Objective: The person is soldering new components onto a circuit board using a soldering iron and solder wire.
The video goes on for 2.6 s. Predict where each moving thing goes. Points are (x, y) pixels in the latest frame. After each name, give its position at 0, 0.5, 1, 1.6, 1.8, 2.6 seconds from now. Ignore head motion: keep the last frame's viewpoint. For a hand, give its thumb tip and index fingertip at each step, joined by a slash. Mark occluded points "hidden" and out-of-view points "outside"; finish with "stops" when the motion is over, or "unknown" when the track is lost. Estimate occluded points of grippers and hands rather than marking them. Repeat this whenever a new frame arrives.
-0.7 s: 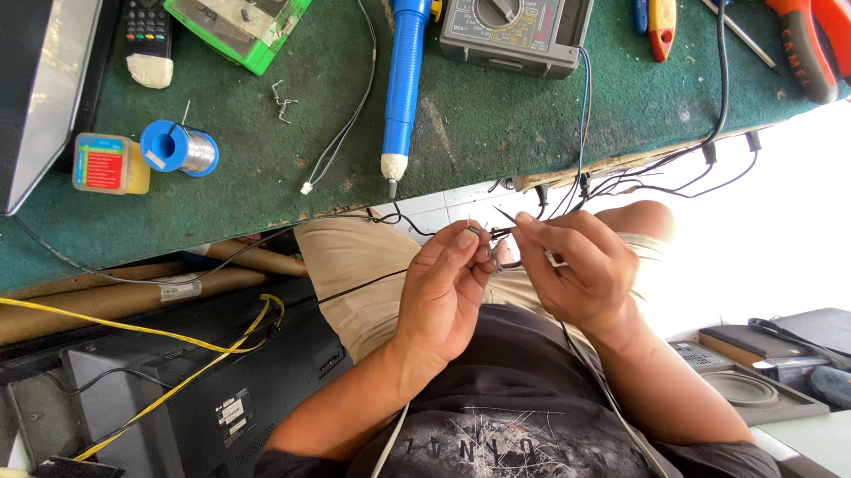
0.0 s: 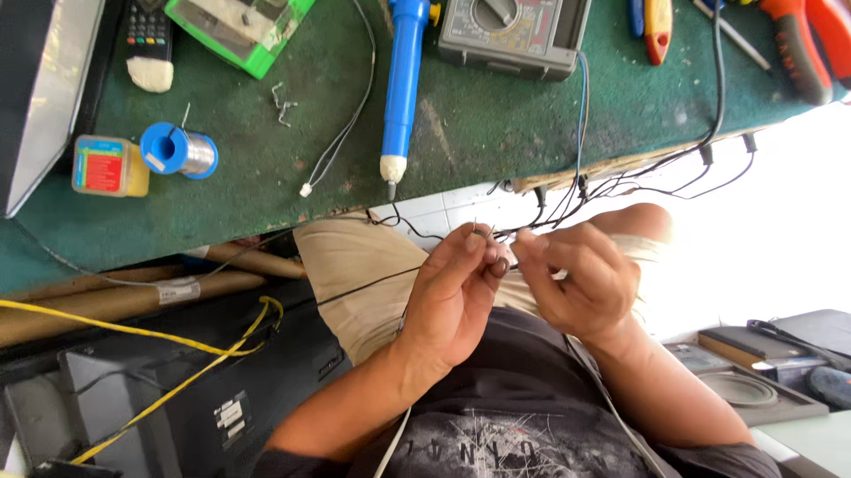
metal tweezers: (529, 240) (524, 226) (536, 224) (548, 227) (549, 226) (517, 244)
left hand: (478, 241)/(488, 233) (482, 243)/(492, 235) (486, 249)/(492, 236) (497, 266)/(506, 259) (492, 264)/(502, 255) (483, 253)/(479, 242)
right hand: (522, 235)/(530, 245) (523, 231)/(529, 241) (538, 238)/(541, 222) (519, 253)/(527, 232) (516, 251)/(528, 232) (508, 244)/(513, 243)

